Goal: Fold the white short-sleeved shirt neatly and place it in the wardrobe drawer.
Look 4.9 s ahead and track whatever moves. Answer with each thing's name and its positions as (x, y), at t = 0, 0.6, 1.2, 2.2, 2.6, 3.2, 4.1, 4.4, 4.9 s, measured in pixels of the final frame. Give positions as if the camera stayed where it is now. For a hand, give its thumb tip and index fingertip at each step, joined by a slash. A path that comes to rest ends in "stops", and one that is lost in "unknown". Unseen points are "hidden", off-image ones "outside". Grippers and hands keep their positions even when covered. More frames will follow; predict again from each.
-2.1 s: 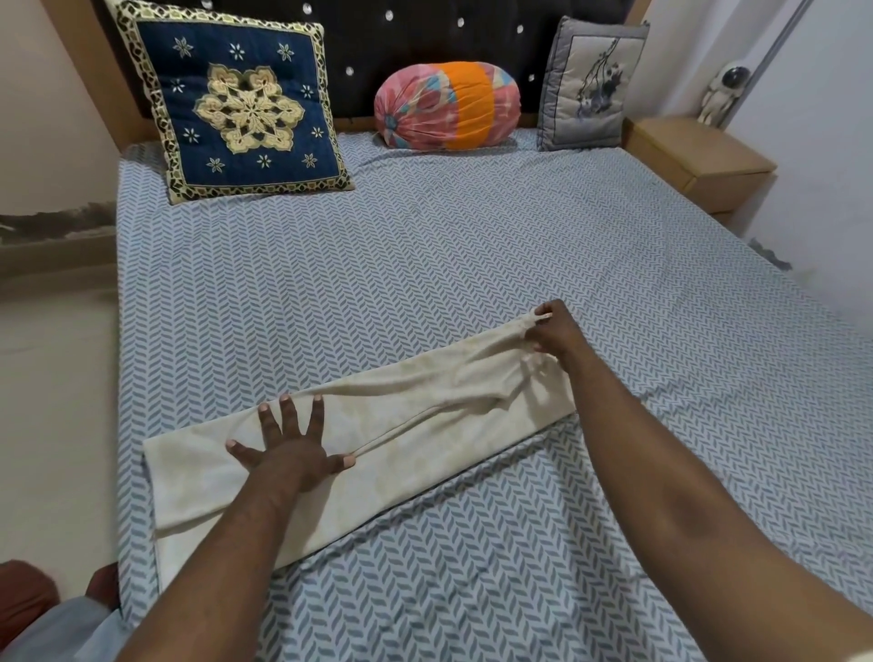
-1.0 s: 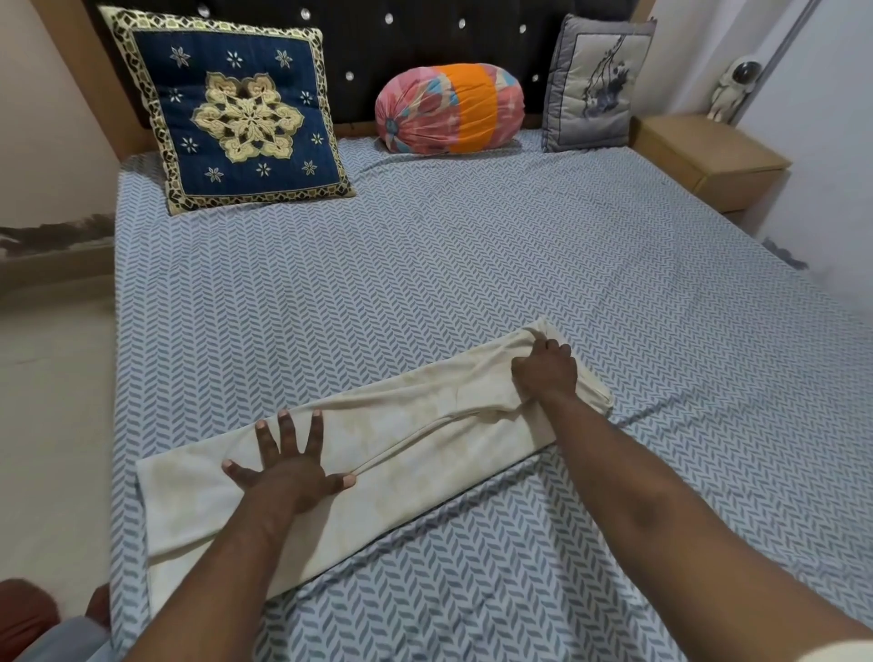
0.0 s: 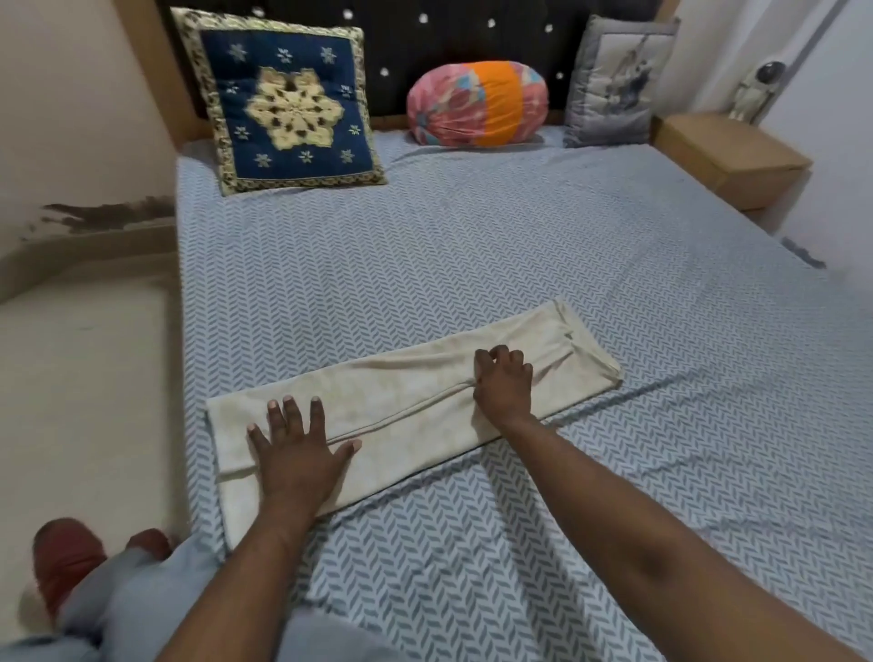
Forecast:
white short-sleeved shirt: (409, 412) (433, 403) (454, 397) (452, 394) (440, 401) (394, 418) (443, 402) (441, 401) (303, 437)
left hand: (356, 438)/(313, 399) (242, 517)/(224, 512) (295, 503)/(290, 464) (328, 481)/(286, 466) (287, 492)/(284, 483) (257, 489)/(254, 470) (388, 433)/(369, 392) (383, 448)/(369, 395) (165, 466)/(190, 426)
right hand: (486, 386)/(485, 374) (196, 449)/(245, 413) (291, 400)/(293, 395) (266, 450)/(305, 385) (253, 438)/(273, 398) (224, 436)/(228, 381) (501, 388)/(492, 346) (499, 384)/(491, 347) (420, 394)/(402, 379)

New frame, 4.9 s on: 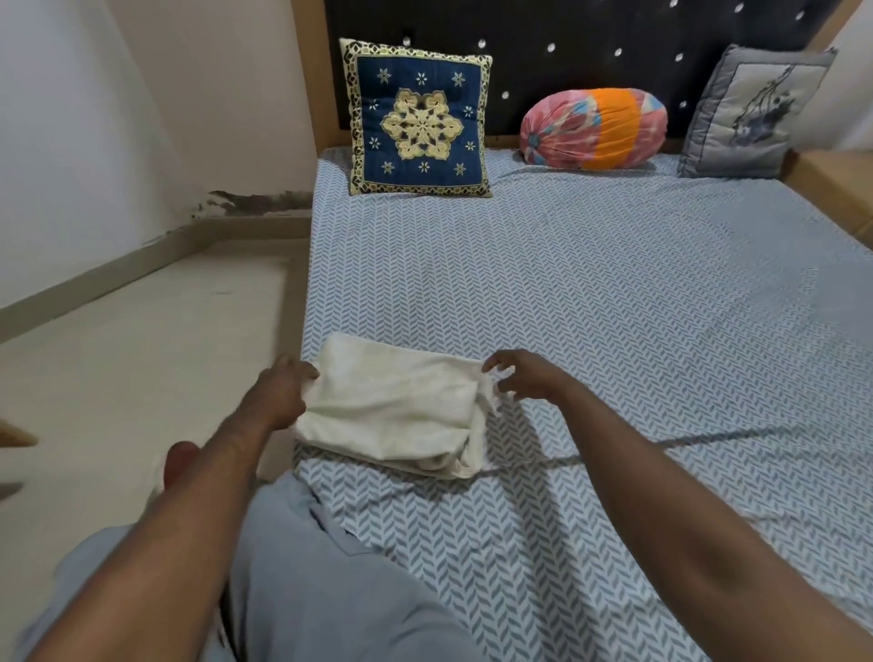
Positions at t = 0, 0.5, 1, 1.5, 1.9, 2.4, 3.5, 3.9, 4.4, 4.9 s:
white short-sleeved shirt: (396, 405) (385, 401) (390, 403) (386, 392) (435, 358) (498, 476) (469, 446) stops
left hand: (290, 403)/(310, 377) (462, 457)/(445, 441) (457, 511)/(455, 478) (436, 446)/(432, 429) (352, 348)/(366, 331) (409, 402)/(416, 393) (428, 542)/(415, 545) (418, 470)/(399, 468) (408, 457)/(399, 468) (402, 397)/(392, 407)
right hand: (503, 389)/(488, 374) (483, 370)/(471, 369) (497, 380)/(478, 376) (481, 352)/(477, 343) (520, 274)/(521, 264) (578, 373)/(558, 357) (543, 484)/(557, 490) (508, 381)/(511, 379) (514, 371)/(512, 373) (506, 358)/(506, 367)

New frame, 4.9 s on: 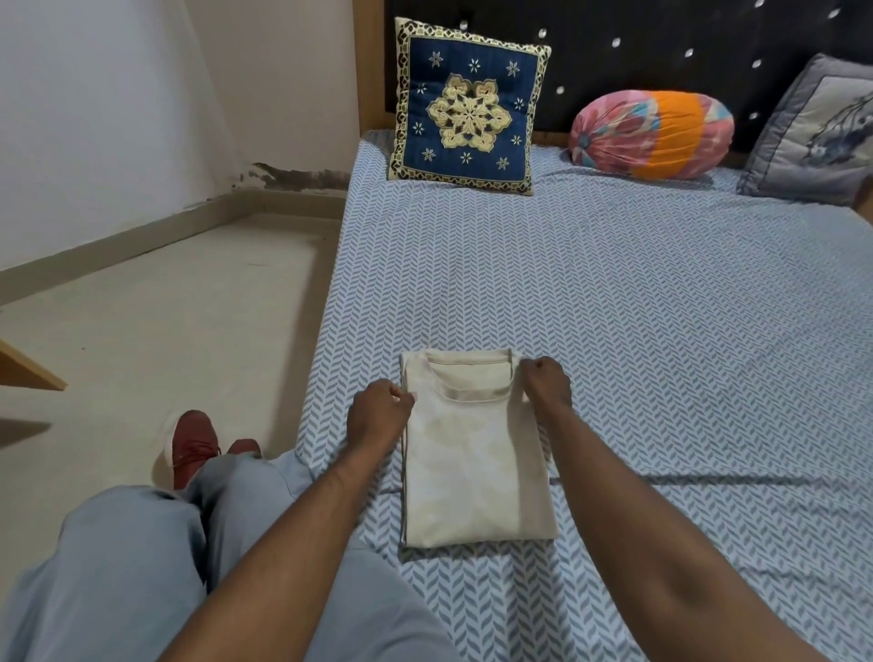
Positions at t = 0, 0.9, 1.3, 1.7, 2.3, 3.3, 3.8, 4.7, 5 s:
left hand: (415, 392)/(404, 401) (417, 432)/(397, 449) (422, 495)/(397, 515) (422, 528)/(409, 537) (420, 520)/(408, 530) (477, 482)/(465, 441) (455, 409)/(440, 367) (426, 431)/(408, 390) (431, 444)/(426, 395)
right hand: (528, 365)/(526, 374) (520, 418)/(535, 426) (520, 465)/(542, 477) (535, 521)/(532, 512) (543, 501)/(556, 514) (504, 442)/(507, 434) (505, 400)/(509, 384) (503, 424)/(519, 408) (506, 426)/(502, 387)

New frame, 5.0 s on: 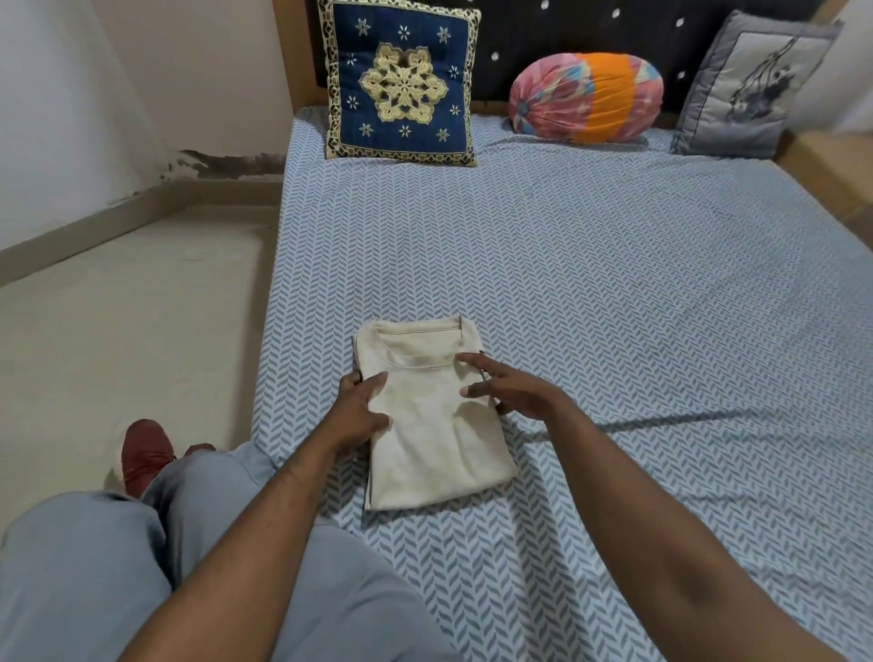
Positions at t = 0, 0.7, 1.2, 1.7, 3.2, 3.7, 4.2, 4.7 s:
white short-sleeved shirt: (430, 414) (375, 409) (7, 326) hidden hidden hidden hidden hidden
left hand: (389, 420)/(381, 374) (356, 412)/(345, 344) (101, 360)/(115, 281) outside unknown
right hand: (460, 395)/(455, 357) (441, 393)/(434, 340) (235, 337)/(234, 280) outside unknown

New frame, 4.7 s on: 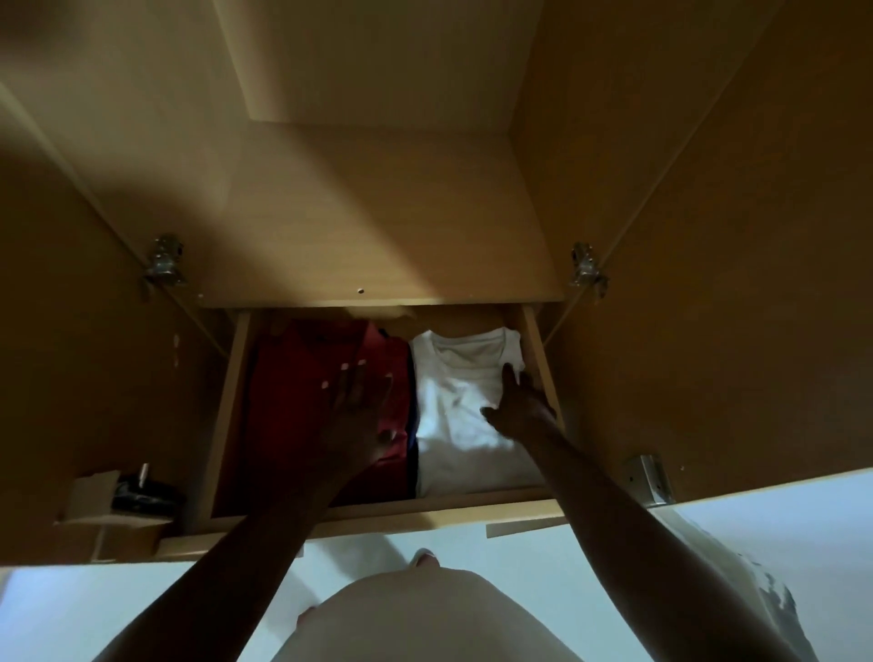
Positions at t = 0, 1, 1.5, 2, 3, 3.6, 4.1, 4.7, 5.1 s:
white short-sleeved shirt: (471, 410) (464, 383) (400, 406) (400, 406) (400, 406) (400, 406) hidden hidden hidden
folded red shirt: (325, 407) (328, 403) (330, 400) (330, 382) (324, 338) (324, 338) hidden hidden hidden
wooden wardrobe drawer: (389, 430) (389, 430) (389, 430) (389, 430) (385, 399) (387, 372) (391, 334) (384, 321) (269, 343)
left hand: (393, 442)/(386, 381) (375, 469)/(365, 414) (315, 465)/(304, 447) (314, 465)/(302, 455) (303, 363)/(302, 358) (333, 397)/(335, 396) (329, 341)/(324, 331) (339, 339)/(321, 316) (456, 363)/(469, 355)
right hand: (483, 407)/(509, 363) (453, 435)/(463, 369) (345, 487)/(335, 432) (331, 437)/(320, 401) (423, 451)/(424, 454) (444, 381)/(443, 381) (434, 338)/(440, 336) (441, 329)/(445, 324) (479, 384)/(477, 367)

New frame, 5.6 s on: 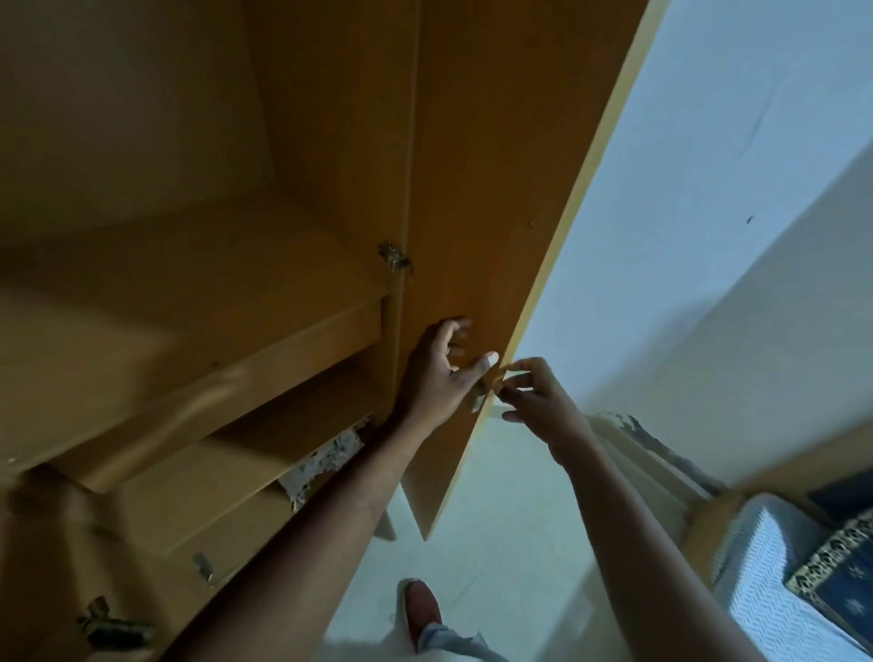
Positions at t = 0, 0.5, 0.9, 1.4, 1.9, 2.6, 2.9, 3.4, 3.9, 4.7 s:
wooden wardrobe door with sticker: (498, 191) (484, 177) (438, 176) (350, 183) (333, 168) (255, 266) (255, 266) (255, 266) (255, 266) (340, 131)
plain wooden wardrobe door: (48, 587) (48, 587) (48, 587) (48, 587) (48, 587) (48, 587) (48, 587) outside outside outside
left hand: (493, 356)/(471, 324) (501, 350)/(452, 313) (436, 361)/(407, 337) (297, 343)/(282, 322) (250, 310)/(229, 283) (169, 471)/(181, 455) outside outside (33, 525)/(78, 497) (197, 308)/(218, 311)
right hand: (497, 382)/(506, 372) (508, 373)/(495, 370) (457, 342)/(439, 335) (333, 319)/(329, 325) (277, 290)/(271, 292) (199, 387)/(177, 376) (43, 567)/(9, 564) outside (178, 482)/(160, 467) (254, 257)/(245, 253)

